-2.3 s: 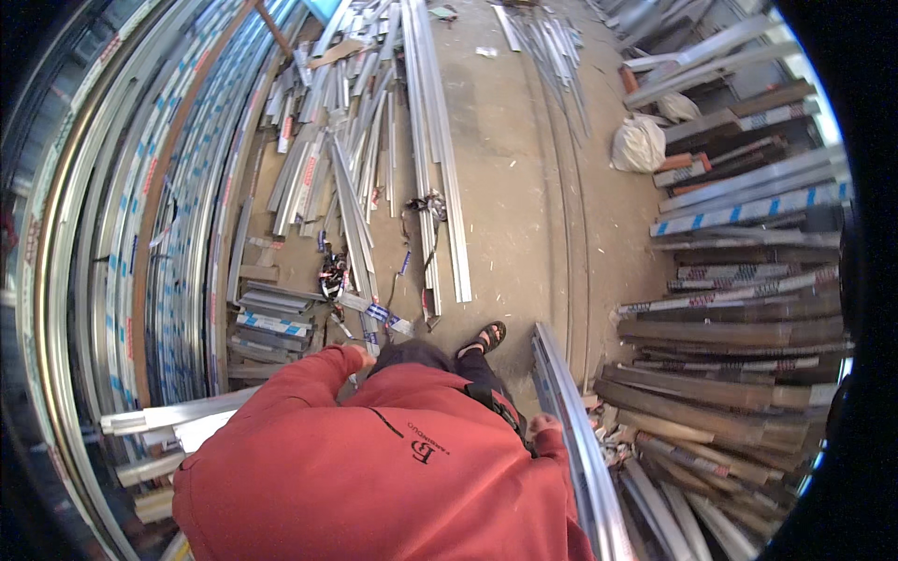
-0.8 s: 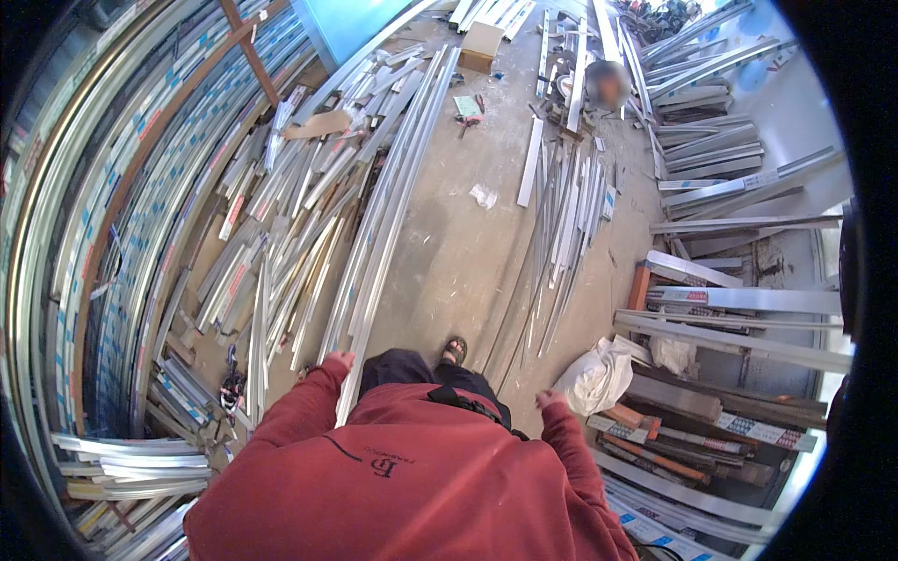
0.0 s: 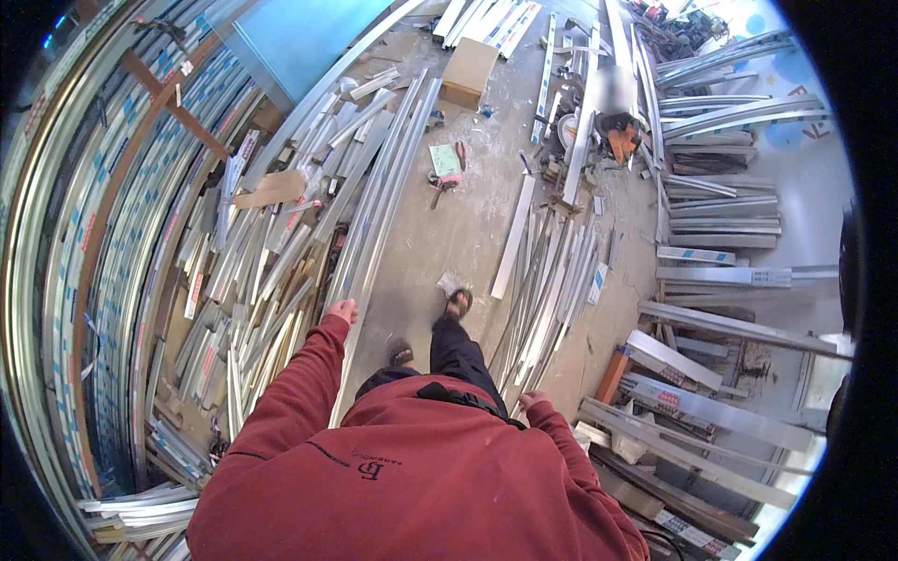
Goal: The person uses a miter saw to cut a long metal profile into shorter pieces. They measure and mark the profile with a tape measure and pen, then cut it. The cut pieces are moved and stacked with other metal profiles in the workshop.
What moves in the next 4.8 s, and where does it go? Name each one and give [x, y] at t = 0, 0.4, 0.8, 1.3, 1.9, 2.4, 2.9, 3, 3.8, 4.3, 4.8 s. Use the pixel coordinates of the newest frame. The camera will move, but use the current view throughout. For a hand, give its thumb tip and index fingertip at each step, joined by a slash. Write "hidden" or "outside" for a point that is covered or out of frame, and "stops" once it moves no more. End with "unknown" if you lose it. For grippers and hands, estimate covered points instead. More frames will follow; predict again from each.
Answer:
blue tape measure: [485, 112] [485, 112] [485, 112] [485, 112] [485, 112] [485, 112] [495, 127] [483, 121] [412, 113] [455, 95] [440, 88]
left hand: [350, 299]/[353, 306] [350, 282]/[356, 293] [376, 207]/[377, 220] [398, 178]/[398, 184] [381, 143]/[377, 143] [379, 115]/[378, 114] [390, 113]/[389, 111] [403, 116]/[401, 114] [410, 116]/[411, 120] [349, 122]/[350, 122] [353, 133]/[350, 128]
right hand: [518, 393]/[518, 397] [543, 260]/[544, 264] [522, 173]/[523, 179] [471, 138]/[472, 143] [448, 123]/[446, 112] [471, 121]/[471, 110] [491, 125]/[493, 123] [479, 117]/[479, 120] [415, 119]/[401, 112] [444, 97]/[450, 99] [431, 79]/[434, 86]

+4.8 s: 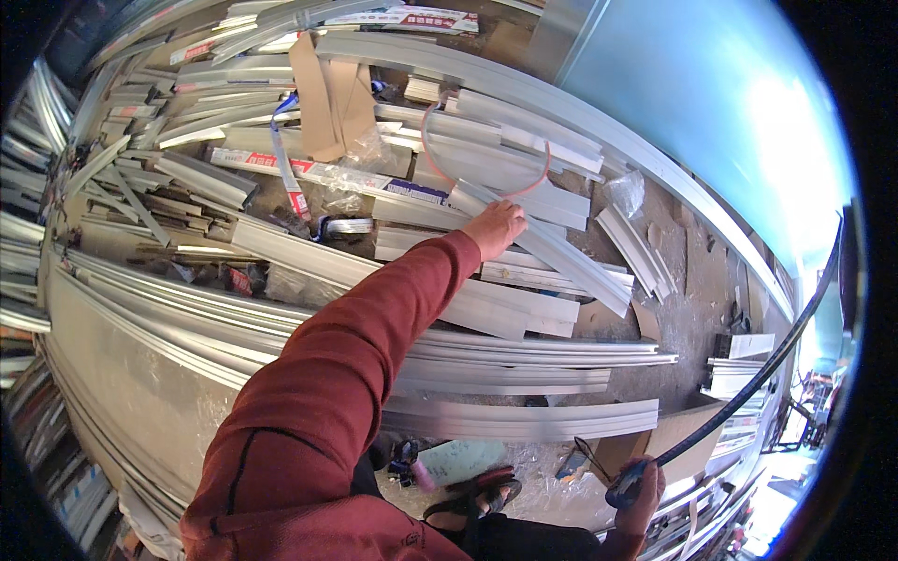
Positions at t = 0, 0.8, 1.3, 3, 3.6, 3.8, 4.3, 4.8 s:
blue tape measure: [627, 485] [625, 472] [626, 475] [622, 451] [615, 467] [616, 476] [619, 481] [620, 487]
metal profile with red and purple label: [358, 180] [358, 180] [358, 182] [297, 170] [293, 137] [291, 129] stops
medium grooved silver profile: [547, 245] [452, 149] [453, 162] stops
long wide silver profile: [368, 276] [368, 276] [368, 276] [368, 276] [368, 276] [368, 276] [404, 245] [437, 176]
left hand: [508, 236]/[520, 226] [391, 182]/[387, 159] [390, 200]/[395, 179] [332, 178]/[331, 145] [349, 167]/[346, 142] [379, 272]/[392, 236] [375, 258]/[395, 224] [457, 190]/[463, 161]
right hand: [656, 461]/[637, 462] [653, 445]/[638, 445] [655, 453]/[640, 453] [634, 460]/[618, 444] [644, 446]/[629, 445] [645, 451]/[631, 448] [646, 462]/[631, 457] [648, 465]/[634, 461]

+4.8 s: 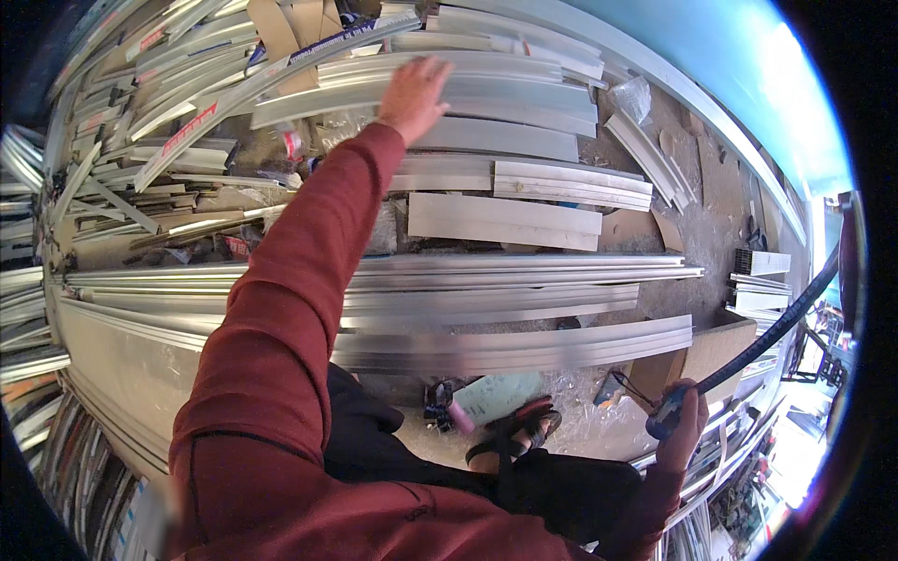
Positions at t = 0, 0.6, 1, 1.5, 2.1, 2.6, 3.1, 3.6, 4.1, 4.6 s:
blue tape measure: [668, 412] [671, 407] [664, 404] [666, 413] [664, 408] [640, 404] [643, 418] [638, 431] [633, 425] [669, 399]
short plain rectangular metal tube: [491, 137] [491, 137] [491, 137] [491, 137] [501, 156] [598, 109] [677, 197] [662, 161] [658, 169] [661, 153]
long wide silver profile: [428, 95] [421, 116] stops
short ribbed silver profile: [572, 184] [567, 196] [529, 191] stops
left hand: [452, 106]/[453, 74] [519, 200]/[518, 177] [442, 146]/[449, 121] [430, 132]/[440, 120] [467, 175]/[459, 148] [611, 132]/[609, 137] [683, 272]/[677, 270] [697, 236]/[709, 239] [704, 218]/[709, 211] [665, 211]/[648, 183]
right hand: [694, 386]/[679, 383] [697, 383]/[681, 380] [690, 378]/[675, 377] [692, 389]/[678, 385] [688, 381]/[674, 379] [663, 368]/[646, 371] [668, 379]/[650, 383] [661, 389]/[641, 394] [653, 386]/[634, 391] [699, 372]/[683, 370]

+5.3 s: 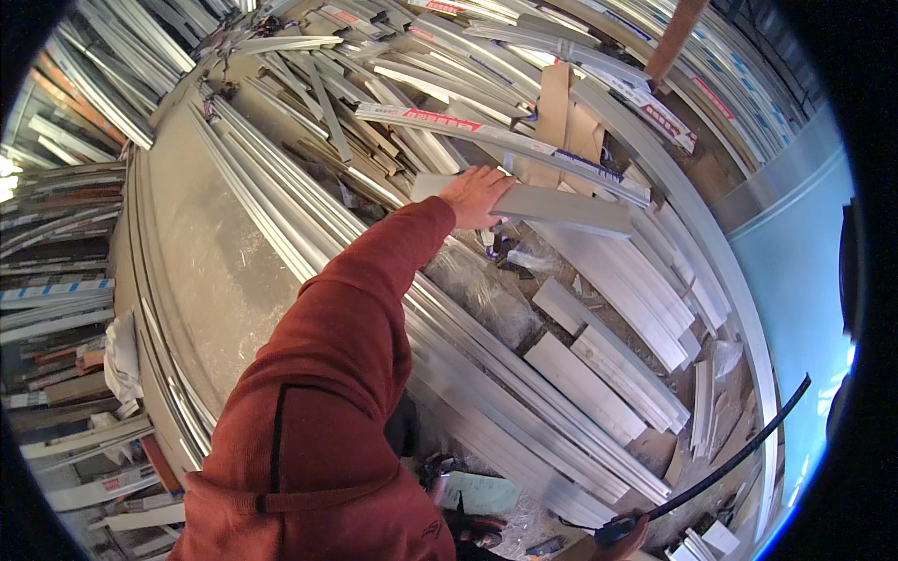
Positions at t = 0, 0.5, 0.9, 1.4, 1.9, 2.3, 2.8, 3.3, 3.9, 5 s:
blue tape measure: [616, 530] [603, 521] [591, 530] [602, 519] outside outside hidden hidden hidden [22, 229]
metal profile with red and purple label: [505, 140] [505, 140] [505, 150] [477, 162] [308, 308] [208, 367] [117, 379] [84, 266] [25, 156] [19, 227]
short plain rectangular metal tube: [522, 203] [502, 152] [509, 166] [478, 172] [310, 333] [208, 403] [129, 431] [84, 329] [20, 267] [18, 263]
left hand: [498, 216]/[514, 180] [476, 159]/[491, 129] [492, 169]/[494, 135] [462, 180]/[464, 151] [261, 361]/[255, 322] [165, 460]/[161, 426] [124, 497]/[126, 480] [61, 399]/[76, 383] [2, 260]/[19, 239] [89, 372]/[105, 385]
right hand: [617, 522]/[633, 514] [634, 505]/[623, 504] [629, 513]/[618, 512] [632, 496]/[619, 496] outside outside unknown

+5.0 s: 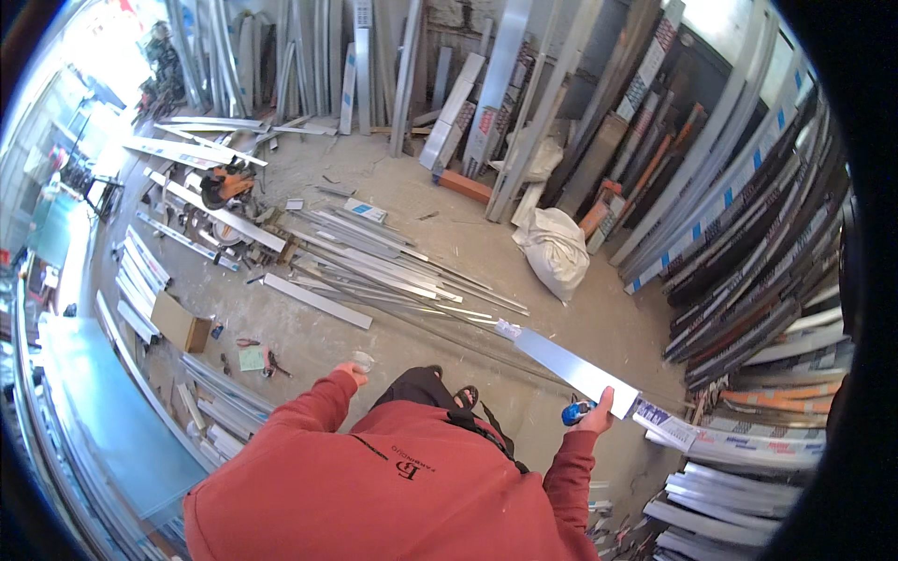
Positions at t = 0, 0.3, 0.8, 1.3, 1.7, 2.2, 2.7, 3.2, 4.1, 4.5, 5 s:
blue tape measure: [577, 412] [579, 344] [538, 234] [476, 161] [451, 97] [459, 56] [426, 39] [374, 45] [366, 62] [350, 38] [332, 35]
metal profile with red and purple label: [617, 394] [608, 318] [555, 198] [500, 129] [476, 82] [472, 57] [430, 40] [376, 44] [358, 69] [341, 46] [323, 42]
short plain rectangular metal tube: [575, 370] [561, 299] [500, 187] [443, 126] [437, 70] [437, 48] [391, 40] [315, 81] [311, 84] [306, 84] [292, 92]
left hand: [365, 377]/[358, 372] [350, 390]/[344, 392] [324, 377]/[330, 392] [358, 267]/[348, 265] [449, 109]/[436, 87] [453, 75]/[449, 58] [401, 66]/[393, 52] [326, 95]/[311, 91] [324, 95]/[310, 96] [317, 97]/[302, 97] [303, 102]/[289, 102]
right hand: [610, 386]/[606, 386] [607, 309]/[605, 310] [550, 188]/[559, 190] [476, 131]/[480, 132] [441, 86]/[444, 85] [460, 44]/[463, 51] [423, 31]/[424, 34] [369, 38]/[371, 41] [357, 57]/[362, 61] [342, 32]/[346, 34] [324, 28]/[329, 31]

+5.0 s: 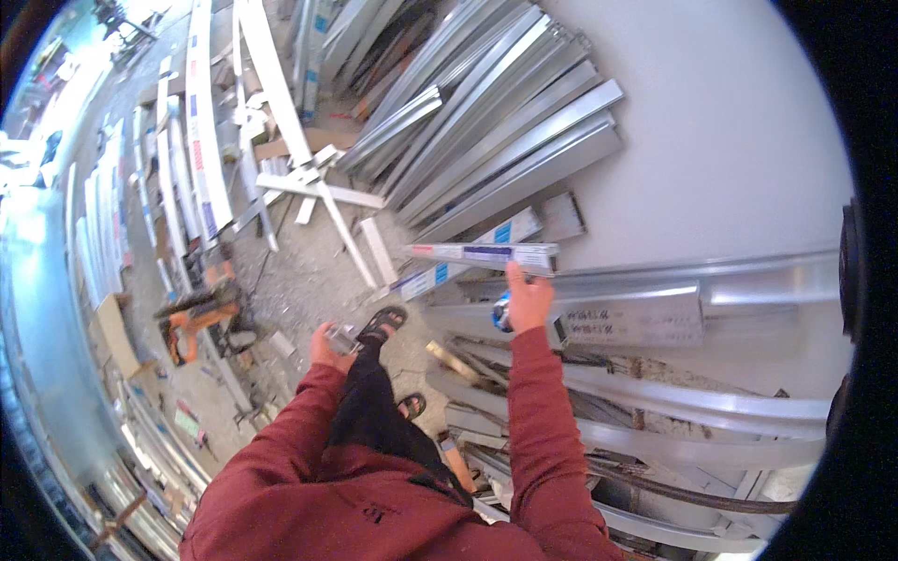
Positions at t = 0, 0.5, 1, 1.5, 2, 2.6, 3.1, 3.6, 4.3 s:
blue tape measure: [502, 313] [477, 240] [471, 204] [425, 402] [387, 461] [387, 460] [395, 457] stops
metal profile with red and purple label: [484, 255] [454, 204] [459, 162] stops
short plain rectangular metal tube: [340, 339] [316, 311] [328, 303] [389, 247] [419, 225] [413, 188] [431, 179] [431, 179] hidden
long hollow grey metal profile: [522, 182] [522, 182] [522, 182] [522, 182] [522, 182] [522, 182] [522, 182] [548, 168] [463, 180]
left hand: [355, 340]/[331, 320] [334, 321]/[311, 301] [344, 309]/[326, 294] [396, 266]/[383, 240] [422, 242]/[411, 224] [417, 202]/[403, 181] [484, 204]/[475, 180] [549, 185]/[534, 151] [472, 210]/[455, 181]
right hand: [511, 262]/[516, 261] [475, 196]/[481, 200] [479, 164]/[483, 167] [411, 364]/[408, 376] [388, 425]/[379, 436] [388, 427]/[379, 438] [390, 423]/[383, 437] [367, 451]/[370, 459] [400, 441]/[397, 431]

